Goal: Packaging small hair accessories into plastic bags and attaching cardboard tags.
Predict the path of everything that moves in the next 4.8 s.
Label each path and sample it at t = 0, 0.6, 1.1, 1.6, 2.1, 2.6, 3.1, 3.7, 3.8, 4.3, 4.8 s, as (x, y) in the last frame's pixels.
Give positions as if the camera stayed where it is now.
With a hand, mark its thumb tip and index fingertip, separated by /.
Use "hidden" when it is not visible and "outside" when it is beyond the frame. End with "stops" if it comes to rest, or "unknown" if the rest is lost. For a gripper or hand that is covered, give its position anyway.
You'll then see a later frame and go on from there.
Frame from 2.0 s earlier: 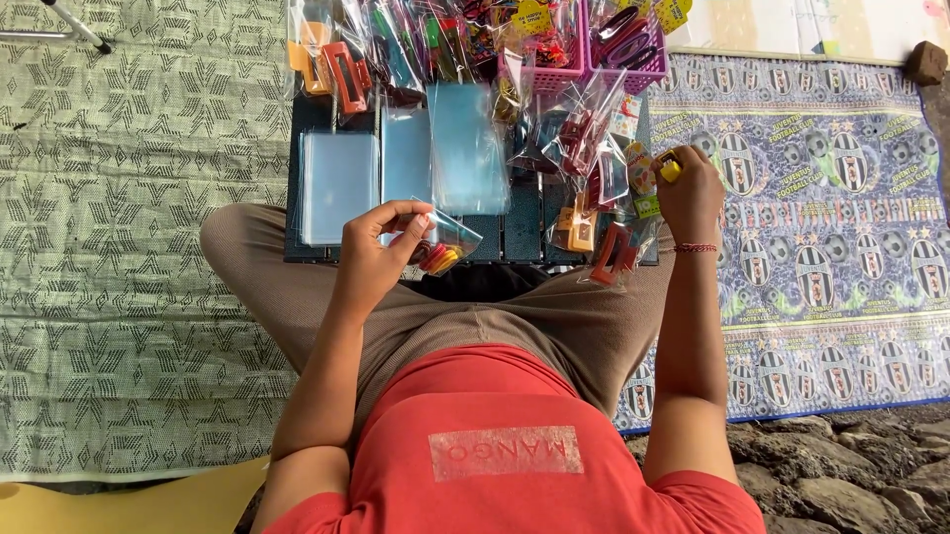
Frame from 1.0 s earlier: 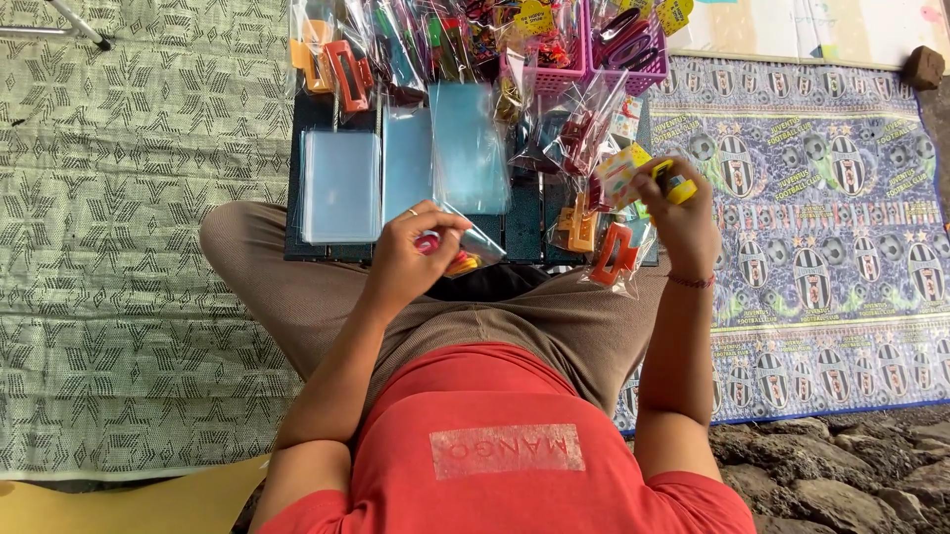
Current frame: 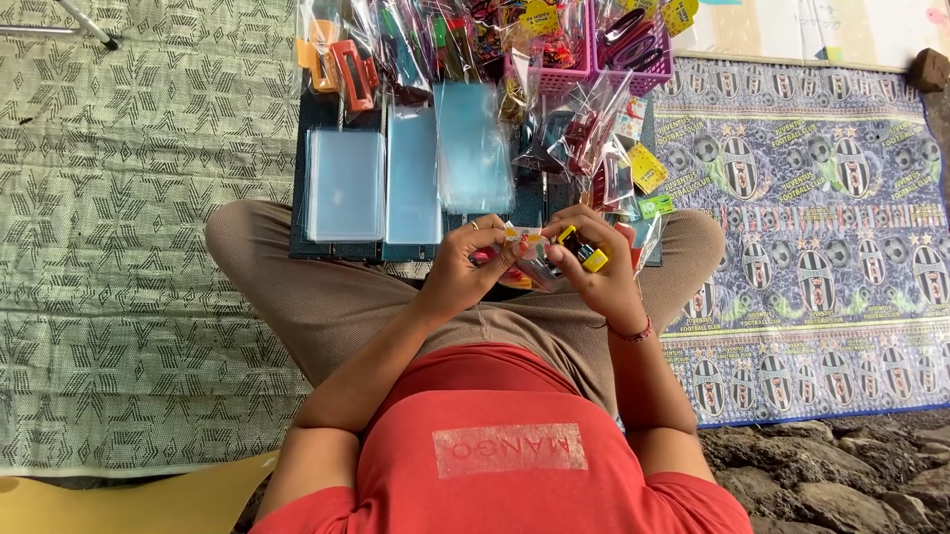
small yellow stapler: (582, 249) (612, 241) (568, 248) (572, 242) (571, 240) (565, 239) (584, 224) (565, 235) (562, 235) (557, 236) (545, 208)
multicolored patterned cardboard tag: (524, 237) (556, 245) (522, 258) (527, 253) (529, 252) (529, 250) (529, 243) (528, 253) (525, 252) (524, 247) (528, 245)
left hand: (533, 246)/(515, 269) (516, 254)/(509, 223) (517, 251)/(517, 241) (514, 238)/(520, 242) (517, 239)/(520, 243) (523, 250)/(523, 228) (514, 243)/(516, 238) (518, 242)/(525, 244) (515, 239)/(522, 241) (517, 243)/(524, 240) (511, 246)/(513, 236)
right hand: (545, 247)/(543, 234) (567, 247)/(574, 241) (539, 260)/(540, 237) (545, 250)/(546, 229) (546, 249)/(545, 225) (542, 249)/(540, 223) (546, 236)/(558, 204) (541, 246)/(533, 221) (537, 245)/(530, 220) (532, 247)/(526, 220) (538, 224)/(538, 206)

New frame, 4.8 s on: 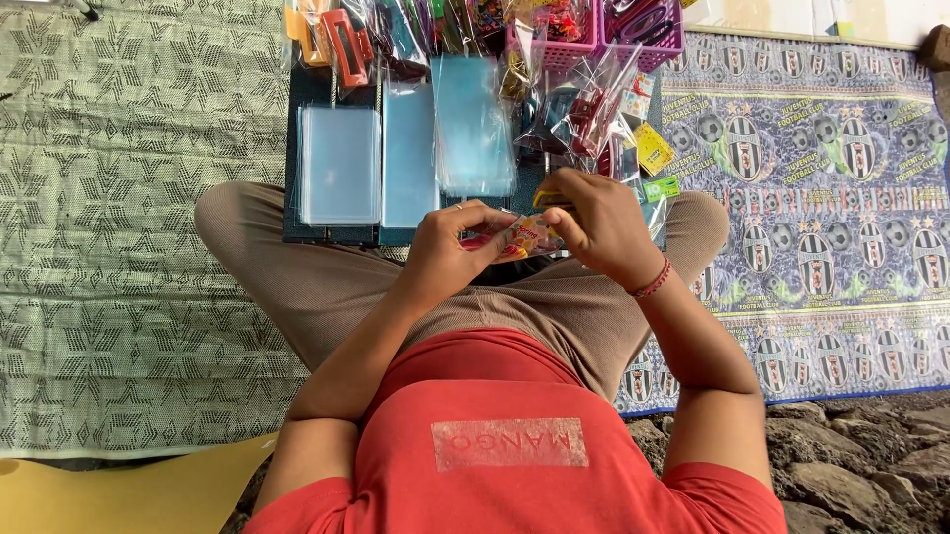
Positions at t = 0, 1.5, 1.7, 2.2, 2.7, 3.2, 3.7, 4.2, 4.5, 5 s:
small yellow stapler: (549, 194) (560, 201) (586, 189) (763, 9) (725, 30) (558, 215) (505, 242) (497, 242) stops
bag of pink, red and yellow hair ties: (508, 243) (483, 222) (497, 208) outside (637, 9) stops
multicolored patterned cardboard tag: (531, 233) (497, 203) (508, 180) (599, 86) outside stops
left hand: (514, 234)/(516, 224) (477, 207)/(476, 198) (485, 204)/(478, 170) (456, 225)/(454, 192) (440, 223)/(440, 195) (459, 216)/(464, 196) (446, 51)/(452, 35) outside outside outside
right hand: (542, 211)/(542, 191) (520, 219)/(521, 187) (535, 194)/(535, 173) outside outside (524, 205)/(522, 193) (492, 233)/(490, 217) stops

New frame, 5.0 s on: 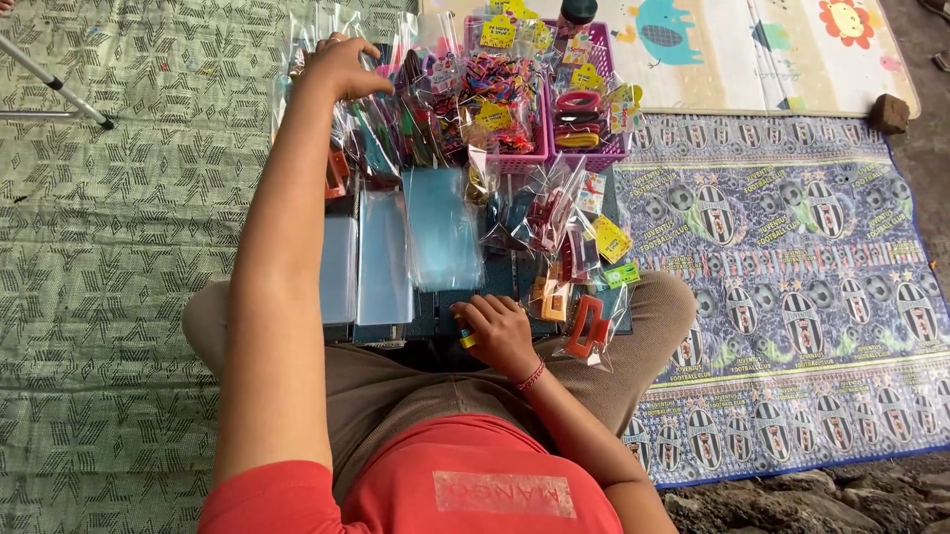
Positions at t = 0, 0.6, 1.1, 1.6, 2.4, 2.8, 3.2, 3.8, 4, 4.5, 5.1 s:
small yellow stapler: (466, 331) (465, 330) (464, 332) (465, 331) (465, 330) (465, 331) (464, 330) (487, 323) (514, 296) (539, 294) (527, 315)
bag of blue, green and pink hair ties: hidden hidden hidden hidden hidden hidden (365, 82) (375, 156) (417, 262) (467, 305) (458, 326)
bagged dark brown hair clip: (374, 145) (370, 151) (322, 171) (321, 187) (334, 179) stops
left hand: (387, 95)/(375, 54) (363, 107)/(361, 106) (305, 112)/(324, 113) (343, 131)/(336, 121) (340, 63)/(332, 60) (347, 64)/(343, 66) (358, 48)/(357, 55) (373, 93)/(382, 87) (429, 203)/(435, 192) (443, 289)/(438, 241) (432, 308)/(443, 284)
right hand: (463, 315)/(457, 305) (462, 313)/(456, 304) (463, 316)/(454, 305) (464, 315)/(454, 306) (461, 315)/(456, 304) (461, 318)/(455, 304) (462, 319)/(454, 306) (466, 317)/(462, 303) (467, 288)/(485, 255) (505, 274)/(514, 266) (495, 293)/(502, 288)

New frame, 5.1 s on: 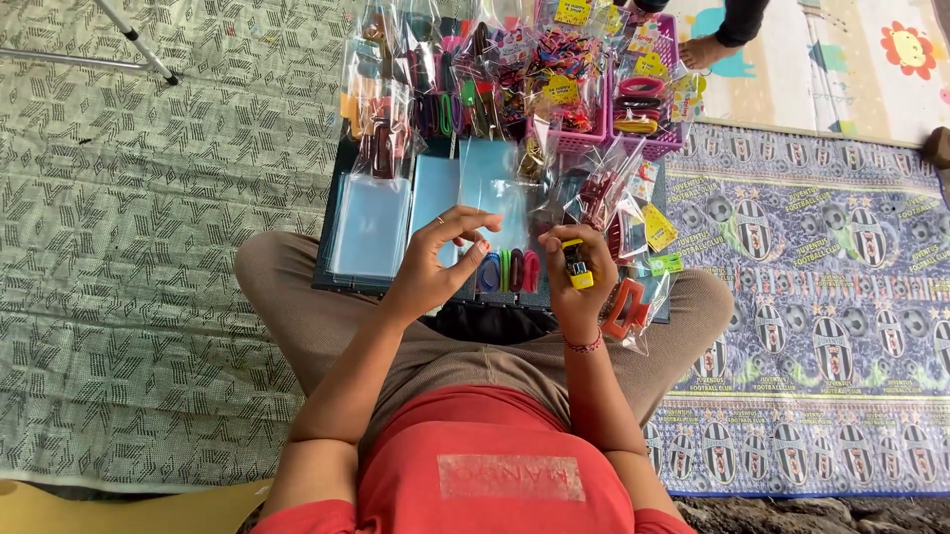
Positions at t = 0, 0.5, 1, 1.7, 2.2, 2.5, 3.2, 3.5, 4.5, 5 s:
small yellow stapler: (576, 263) (593, 261) (579, 260) (565, 257) (569, 259) (574, 258) (574, 260) (575, 262) (681, 222) (672, 224)
bag of blue, green and pink hair ties: (509, 264) (516, 260) (510, 256) (505, 251) (502, 260) (506, 265) (506, 260) (503, 263) (487, 260) (485, 261)
left hand: (487, 244)/(503, 220) (499, 255)/(507, 222) (492, 254)/(498, 236) (483, 248)/(489, 235) (482, 242)/(492, 241) (484, 241)/(497, 245) (484, 254)/(497, 243) (479, 250)/(492, 245) (464, 253)/(470, 244) (463, 256)/(469, 248)
right hand: (547, 239)/(555, 234) (555, 244)/(562, 229) (540, 248)/(546, 231) (533, 245)/(535, 235) (532, 248)/(534, 243) (538, 244)/(542, 240) (537, 250)/(539, 238) (538, 246)/(541, 243) (664, 226)/(675, 217) (657, 228)/(669, 221)

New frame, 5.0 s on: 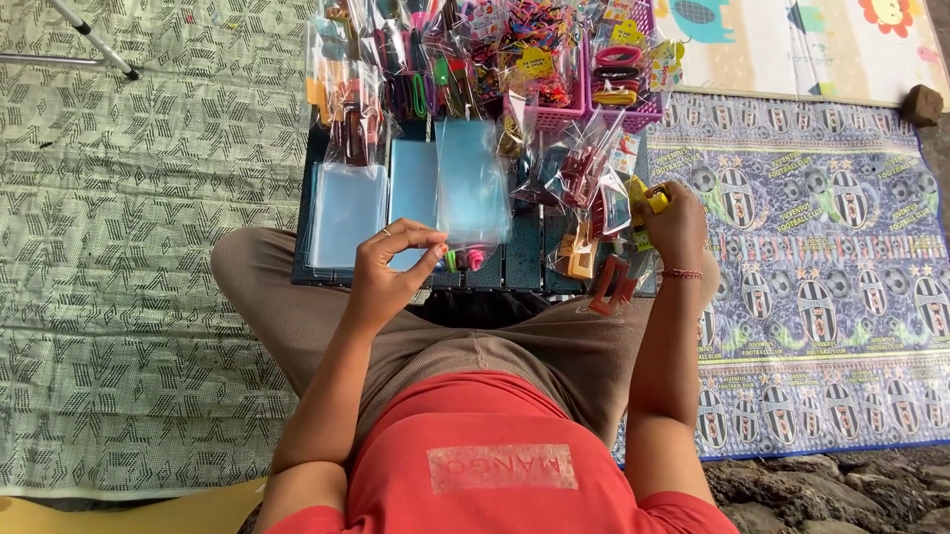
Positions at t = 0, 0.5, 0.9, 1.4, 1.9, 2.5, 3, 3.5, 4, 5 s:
small yellow stapler: (655, 202) (692, 198) (614, 246) (567, 279) (563, 287) (583, 272) (572, 266) (569, 264) (572, 261) (521, 270)
bag of blue, green and pink hair ties: (465, 252) (459, 254) (492, 265) (486, 270) (490, 273) (496, 273) (498, 279) (498, 279) (495, 284) (489, 283)
yellow cardboard tag: (638, 197) (651, 192) (569, 230) (526, 246) (530, 255) (538, 255) (516, 258) (520, 253) (515, 252) (514, 268)
left hand: (441, 248)/(446, 239) (436, 243)/(444, 240) (508, 269)/(507, 250) (511, 265)/(508, 261) (510, 271)/(510, 269) (497, 266)/(510, 263) (494, 260)/(478, 242) (489, 260)/(488, 215) (498, 256)/(501, 249) (501, 270)/(503, 265)
right hand: (639, 207)/(651, 199) (664, 191)/(672, 179) (575, 229)/(593, 203) (529, 262)/(538, 240) (526, 275)/(530, 245) (543, 261)/(547, 252) (527, 265)/(540, 241) (528, 260)/(550, 224) (534, 250)/(543, 238) (514, 250)/(530, 260)

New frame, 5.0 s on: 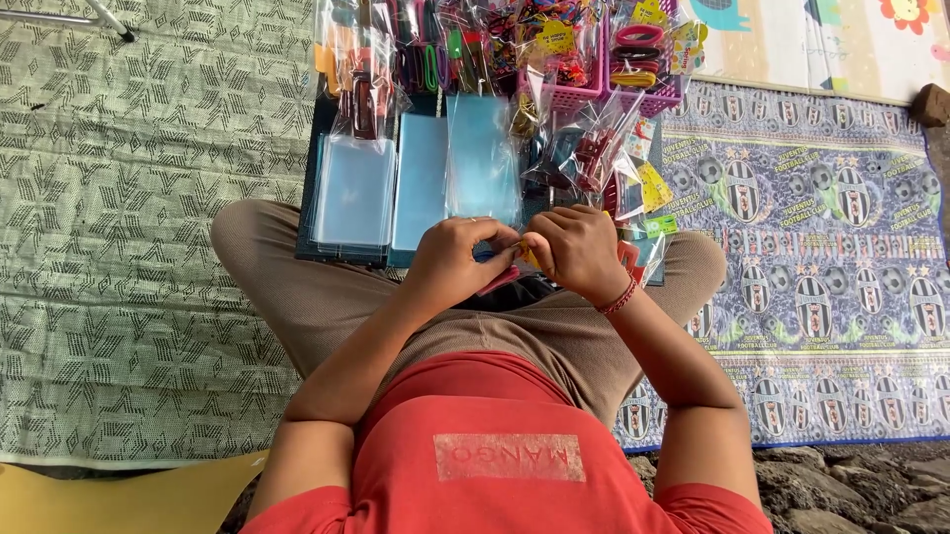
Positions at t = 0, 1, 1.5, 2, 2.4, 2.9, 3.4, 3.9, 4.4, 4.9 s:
small yellow stapler: (534, 255) (597, 214) (729, 65) (709, 59) (746, 100) (678, 191) (692, 189) (662, 204) (573, 244) (555, 249)
bag of blue, green and pink hair ties: (500, 267) (524, 221) (669, 35) (637, 24) stops
yellow cardboard tag: (528, 252) (526, 184) outside outside outside hidden hidden hidden hidden hidden
yellow cardboard tag: (653, 187) (653, 187) (653, 187) (653, 187) (653, 187) (655, 182) (657, 186) (605, 203) (517, 256) (514, 236)
left hand: (514, 254)/(516, 249) (484, 224)/(484, 210) (465, 234)/(468, 219) (466, 235)/(469, 222) (463, 234)/(467, 224) (457, 230)/(462, 223) (455, 232)/(461, 223) (503, 242)/(507, 228) (508, 248)/(511, 250) (513, 236)/(517, 233)
right hand: (529, 234)/(543, 245) (555, 209)/(557, 204) (707, 40)/(719, 32) (697, 27)/(699, 18) (709, 90)/(714, 88) (654, 195)/(667, 190) (661, 190)/(667, 193) (624, 203)/(627, 196) (535, 251)/(538, 242) (513, 245)/(521, 235)

